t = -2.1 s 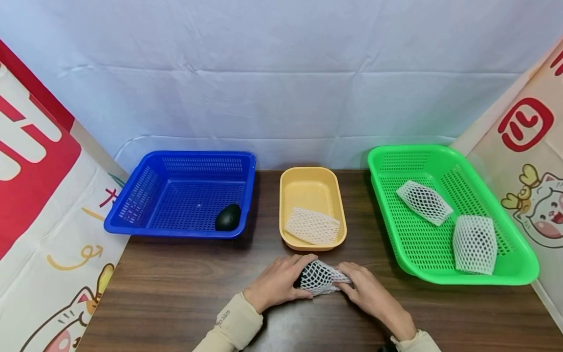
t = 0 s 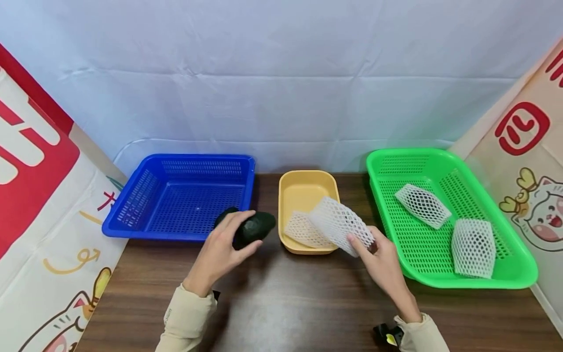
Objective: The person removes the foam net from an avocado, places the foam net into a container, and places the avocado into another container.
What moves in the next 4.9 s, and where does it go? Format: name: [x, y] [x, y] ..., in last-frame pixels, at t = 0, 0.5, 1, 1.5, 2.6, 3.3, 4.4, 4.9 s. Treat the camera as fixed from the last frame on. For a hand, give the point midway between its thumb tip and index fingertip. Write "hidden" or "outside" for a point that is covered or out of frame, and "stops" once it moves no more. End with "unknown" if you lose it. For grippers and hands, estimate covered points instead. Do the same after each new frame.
dark green avocado: [256, 227] [219, 214] [210, 209] [208, 209] [209, 214] [202, 219] stops
white foam net sleeve: [340, 225] [331, 205] [322, 198] [310, 202] stops
left hand: [265, 228] [225, 211] [215, 211] [214, 211] [217, 213] [223, 206] [248, 209] [248, 209]
right hand: [359, 235] [346, 218] [343, 212] [341, 210] [353, 219] [398, 221] [468, 230] [487, 240]

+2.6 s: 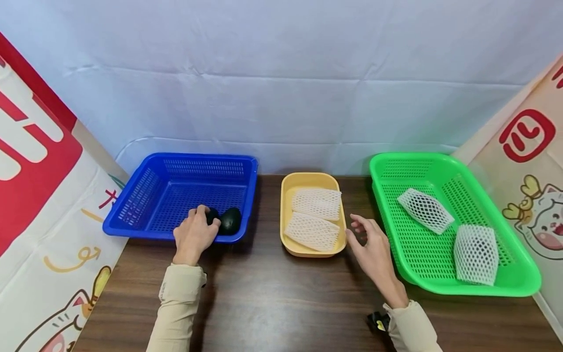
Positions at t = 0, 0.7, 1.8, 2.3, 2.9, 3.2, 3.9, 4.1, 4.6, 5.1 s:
dark green avocado: [477, 251] [477, 251] [477, 251] [477, 248] [470, 246] [470, 246] [470, 244] [473, 243] [459, 237] [434, 235]
white foam net sleeve: [477, 254] [477, 254] [477, 254] [473, 251] [466, 249] [467, 249] [467, 246] [469, 245] [455, 235] [431, 233]
left hand: [219, 214] [225, 207] [250, 210] [250, 210] [250, 210] [250, 211] [249, 211] [250, 210] [251, 212] [254, 216]
right hand: [355, 223] [401, 225] [471, 236] [489, 247] [478, 247] [479, 247] [478, 242] [479, 240] [464, 235] [439, 235]

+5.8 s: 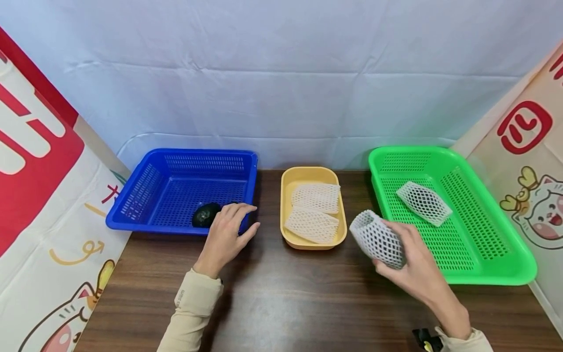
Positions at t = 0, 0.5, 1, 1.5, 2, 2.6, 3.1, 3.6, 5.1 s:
dark green avocado: [382, 242] [343, 265] [330, 276] [329, 277] [334, 274] [337, 275] [334, 276] [327, 273] [316, 270]
white foam net sleeve: [377, 240] [340, 263] [327, 275] [326, 276] [331, 273] [337, 274] [335, 275] [331, 274] [337, 273]
left hand: [264, 216] [276, 229] [283, 236] [292, 246] [303, 257] [312, 259] [319, 265] [321, 269] [326, 269]
right hand: [385, 242] [348, 264] [336, 275] [338, 275] [340, 275] [345, 277] [344, 275] [343, 272] [349, 270]

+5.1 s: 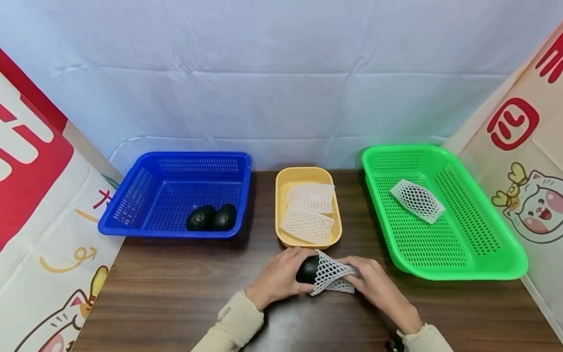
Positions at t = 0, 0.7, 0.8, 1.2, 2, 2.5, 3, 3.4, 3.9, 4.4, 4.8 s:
dark green avocado: [312, 270] [272, 237] [261, 230] [229, 216] [188, 202] [186, 200] [186, 200] [184, 200] [183, 201] [181, 203] [181, 206]
white foam net sleeve: [333, 273] [354, 239] [355, 237] [352, 217] [325, 187] [323, 172] [303, 174] [303, 187] [303, 176] [303, 184] [304, 187]
left hand: [322, 269] [281, 239] [270, 231] [238, 215] [195, 203] [190, 204] [196, 201] [195, 201] [194, 202] [196, 203] [197, 206]
right hand: [344, 269] [373, 240] [376, 236] [372, 216] [342, 190] [342, 174] [327, 177] [324, 184] [323, 184] [328, 185] [327, 192]

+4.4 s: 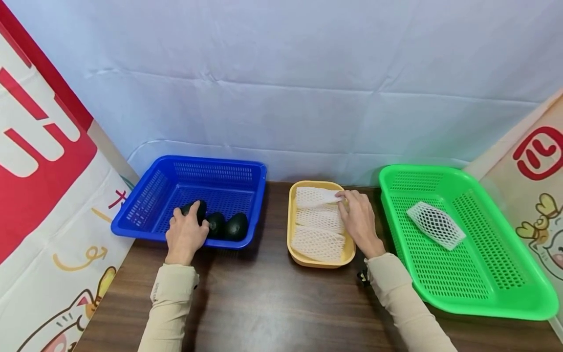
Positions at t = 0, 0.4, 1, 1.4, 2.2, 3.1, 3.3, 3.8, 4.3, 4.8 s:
white foam net sleeve: [436, 226] [436, 226] [436, 226] [436, 226] [436, 226] [436, 226] [436, 226] [429, 219] [427, 218] [431, 214]
left hand: [208, 209] [209, 212] [209, 212] [214, 208] [259, 215] [266, 218] stops
right hand: [343, 200] [341, 207] [349, 211] [351, 217] [356, 219] [431, 193] [434, 196] [438, 205] [430, 221] [441, 214]

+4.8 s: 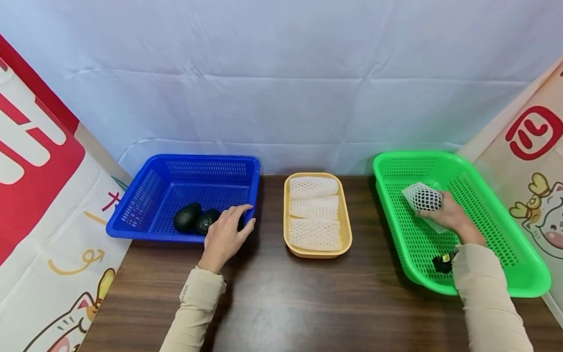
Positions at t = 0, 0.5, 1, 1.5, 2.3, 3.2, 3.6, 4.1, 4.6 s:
dark green avocado: [428, 200] [428, 190] [403, 190] [372, 209] [324, 272] [319, 285] [321, 284] [319, 283] [312, 283]
white foam net sleeve: [424, 200] [423, 188] [399, 188] [368, 208] [319, 271] [316, 285] [319, 284] stops
left hand: [261, 212] [261, 212] [261, 214] [265, 221] [277, 237] [295, 267] [303, 270] [313, 276] [314, 279]
right hand: [435, 200] [431, 189] [406, 186] [373, 206] [327, 269] [325, 283] stops

